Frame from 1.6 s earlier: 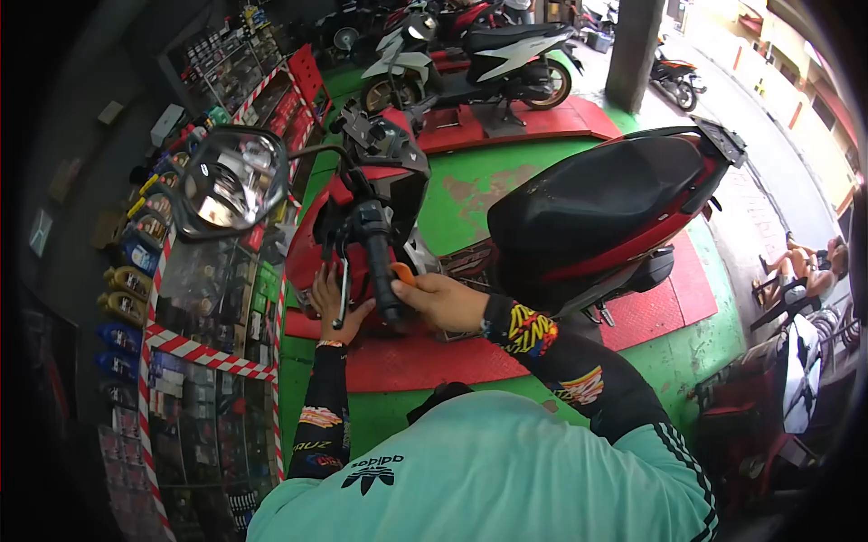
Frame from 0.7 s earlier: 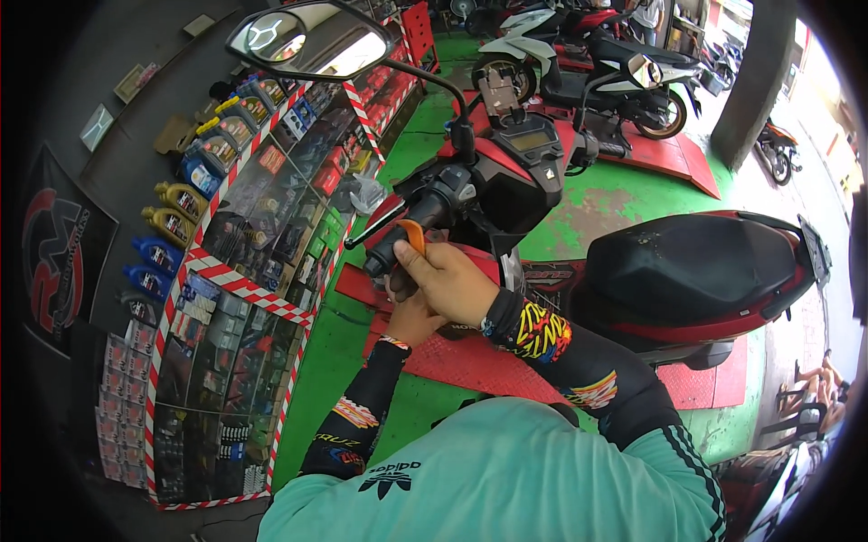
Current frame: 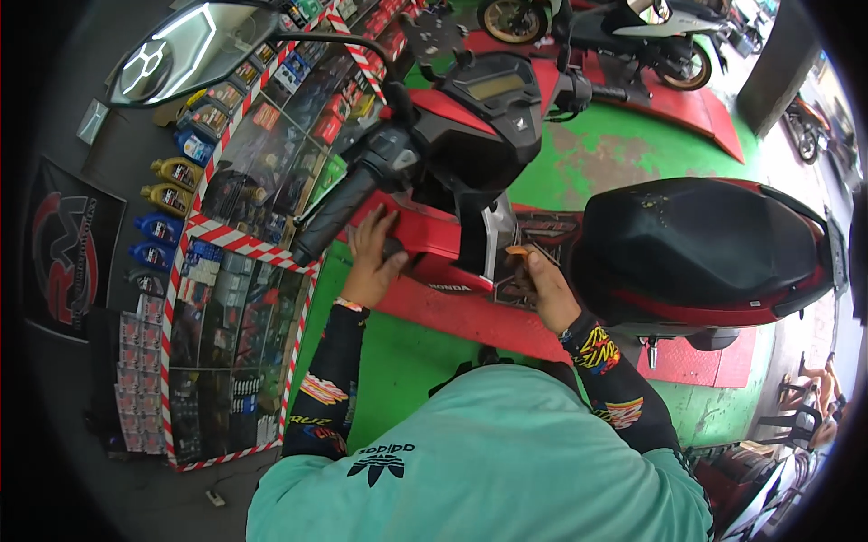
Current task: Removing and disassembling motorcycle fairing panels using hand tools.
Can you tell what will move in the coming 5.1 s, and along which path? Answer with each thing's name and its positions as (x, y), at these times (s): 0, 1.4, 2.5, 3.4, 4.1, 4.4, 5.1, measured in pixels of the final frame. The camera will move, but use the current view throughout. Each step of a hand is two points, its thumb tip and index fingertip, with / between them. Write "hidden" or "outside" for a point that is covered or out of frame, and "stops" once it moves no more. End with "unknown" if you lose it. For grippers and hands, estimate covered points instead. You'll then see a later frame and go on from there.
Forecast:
orange plastic pry tool: (518, 251) (443, 256) (448, 251) hidden (458, 250) (449, 250) (445, 280)
left hand: (416, 262)/(395, 214) (422, 207)/(418, 221) (448, 222)/(432, 235) (455, 215)/(447, 220) (458, 217)/(443, 232) (453, 216)/(434, 229) (443, 252)/(439, 233)
right hand: (525, 257)/(505, 260) (451, 265)/(448, 261) (458, 257)/(448, 258) (459, 264)/(469, 257) (462, 260)/(465, 261) (458, 258)/(456, 258) (460, 289)/(458, 280)

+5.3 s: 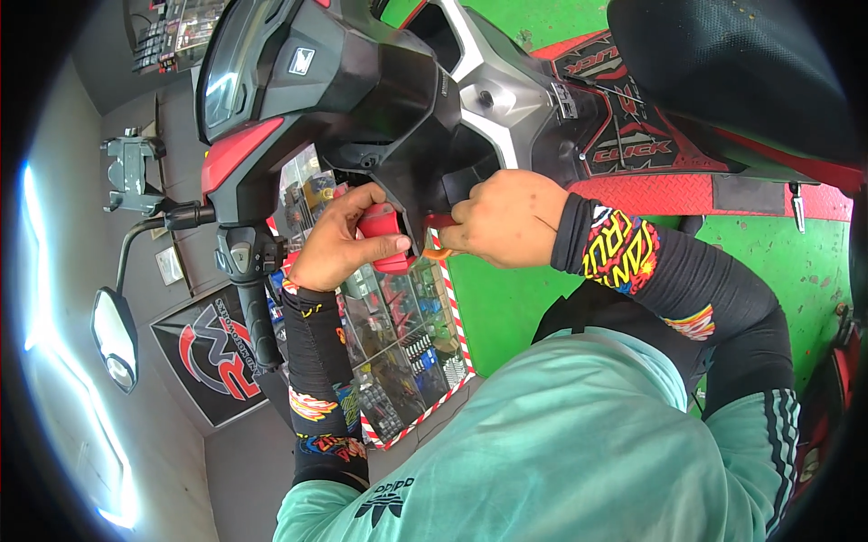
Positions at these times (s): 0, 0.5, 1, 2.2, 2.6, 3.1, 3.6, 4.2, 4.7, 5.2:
orange plastic pry tool: (437, 252) (423, 260) (431, 233) (423, 239) (424, 243) (429, 258) (412, 266) (457, 243) (564, 209) (546, 207)
left hand: (408, 245)/(397, 213) (403, 234)/(388, 206) (405, 238)/(392, 206) (400, 243)/(382, 214) (400, 236)/(387, 206) (402, 231)/(388, 208) (406, 227)/(388, 211) (413, 236)/(397, 211) (407, 236)/(395, 206) (331, 208)/(349, 189)
right hand: (471, 245)/(463, 234) (448, 274)/(441, 254) (447, 231)/(439, 231) (436, 247)/(436, 244) (432, 249)/(417, 250) (425, 254)/(416, 259) (416, 257)/(414, 269) (462, 252)/(463, 242) (565, 219)/(563, 208) (547, 213)/(546, 208)

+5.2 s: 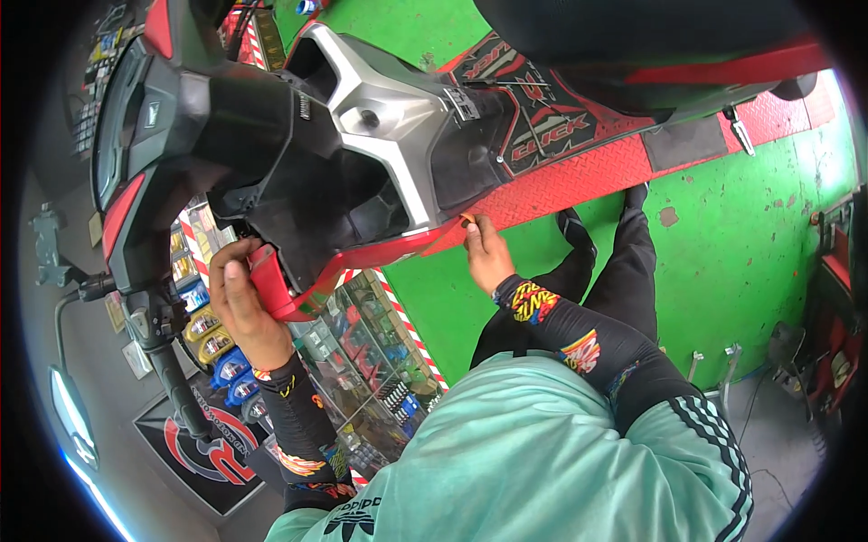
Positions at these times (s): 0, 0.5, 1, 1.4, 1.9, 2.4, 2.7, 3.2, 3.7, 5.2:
orange plastic pry tool: (468, 220) (477, 218) (513, 207) (495, 191) (480, 193) (476, 207) (441, 205) (459, 177) stops
left hand: (226, 263)/(245, 242) (207, 298)/(211, 265) (464, 229)/(445, 219) (462, 198)/(436, 193) (458, 194)/(435, 185) (471, 212)/(470, 196) (444, 208)/(447, 198) (455, 184)/(464, 174) (452, 184)/(464, 172) (466, 192)/(460, 180)
right hand: (470, 226)/(469, 221) (482, 226)/(485, 220) (519, 218)/(515, 215) (499, 202)/(493, 198) (481, 202)/(479, 205) (487, 209)/(484, 210) (489, 194)/(487, 183) (516, 146)/(534, 123) (498, 139)/(534, 137) (496, 181)/(497, 127)

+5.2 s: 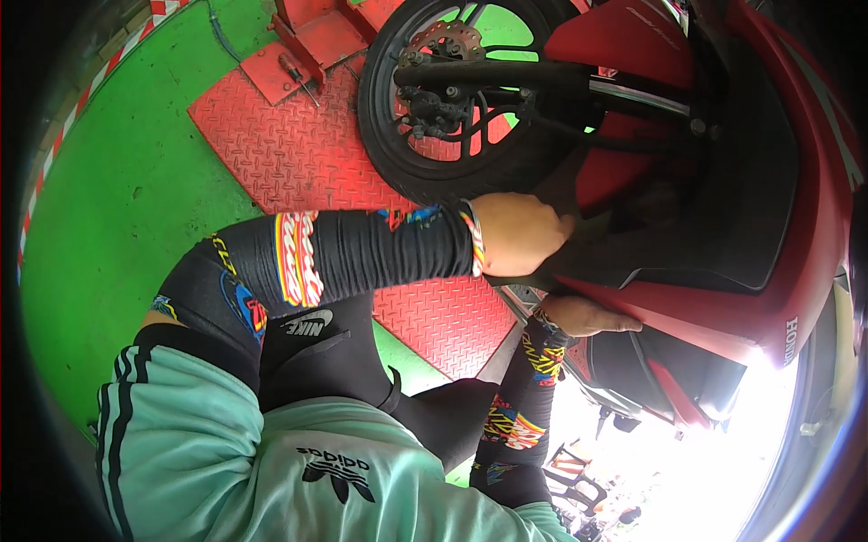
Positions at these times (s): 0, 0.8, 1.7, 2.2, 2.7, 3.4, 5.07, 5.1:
orange plastic pry tool: (567, 224) (545, 229) (504, 232) (512, 257) (525, 253) hidden (402, 223) (402, 223)
large screwdriver with dark translucent handle: hidden hidden hidden hidden hidden (569, 293) (462, 117) (466, 115)
left hand: (536, 247)/(548, 229) (542, 226)/(539, 231) (505, 247)/(520, 240) (516, 285)/(545, 251) (534, 275)/(543, 246) (384, 268)/(386, 260) (426, 116)/(443, 90) (434, 114)/(450, 87)
right hand: (644, 327)/(635, 285) (643, 326)/(637, 287) (630, 321)/(660, 329) (582, 286)/(614, 298) (626, 334)/(641, 317) (561, 300)/(569, 299) (554, 224)/(546, 207) (555, 225)/(546, 208)

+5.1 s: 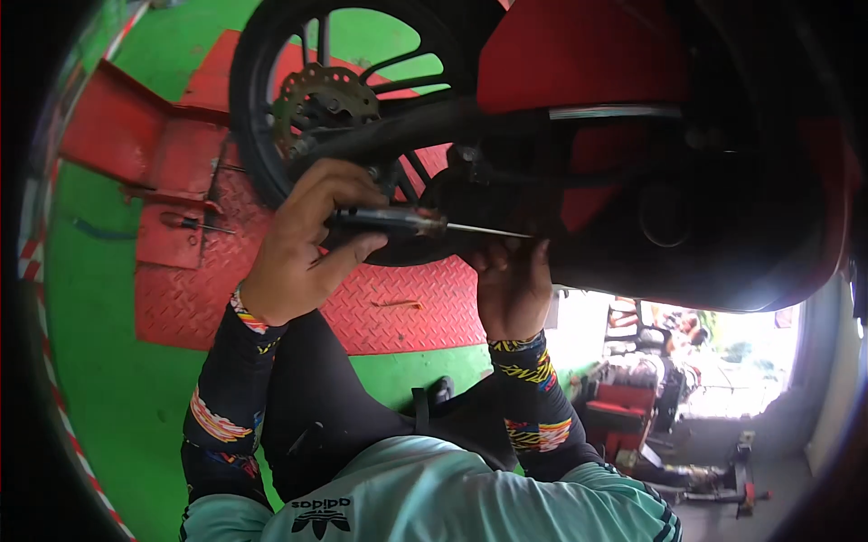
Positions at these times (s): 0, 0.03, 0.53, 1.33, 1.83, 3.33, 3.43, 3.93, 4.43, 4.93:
large screwdriver with dark translucent handle: (414, 222) (415, 216) (442, 234) (451, 226) (447, 225) (443, 224) (448, 220) (455, 213) (460, 206) (470, 197)
left hand: (375, 241)/(373, 206) (381, 233)/(378, 195) (407, 243)/(399, 200) (421, 236)/(426, 203) (418, 210)/(419, 179) (390, 215)/(389, 199) (394, 210)/(388, 202) (414, 178)/(412, 160) (434, 159)/(411, 159) (437, 188)/(431, 141)
right hand: (547, 242)/(532, 231) (548, 243)/(532, 232) (555, 260)/(539, 242) (487, 255)/(488, 215) (473, 236)/(464, 213) (529, 246)/(524, 231) (530, 245)/(525, 228) (531, 242)/(525, 227) (539, 241)/(532, 219) (541, 237)/(531, 221)

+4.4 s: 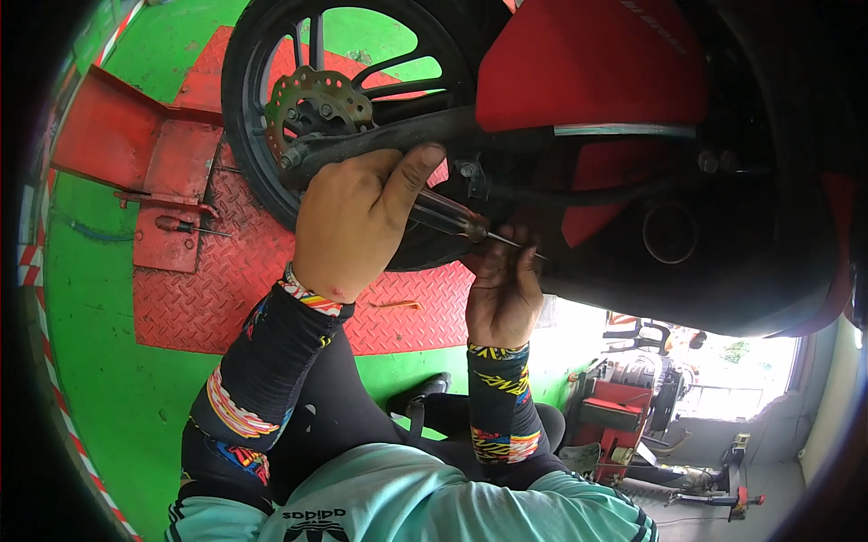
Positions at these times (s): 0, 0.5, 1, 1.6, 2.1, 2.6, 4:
large screwdriver with dark translucent handle: (458, 220) (469, 210) (438, 219) (451, 211) (454, 215) (453, 214) (445, 217)
left hand: (432, 175)/(408, 171) (435, 207)/(429, 155) (395, 210)/(367, 170) (419, 198)/(388, 166) (426, 188)/(390, 166) (415, 205)/(389, 146) (284, 6)/outside

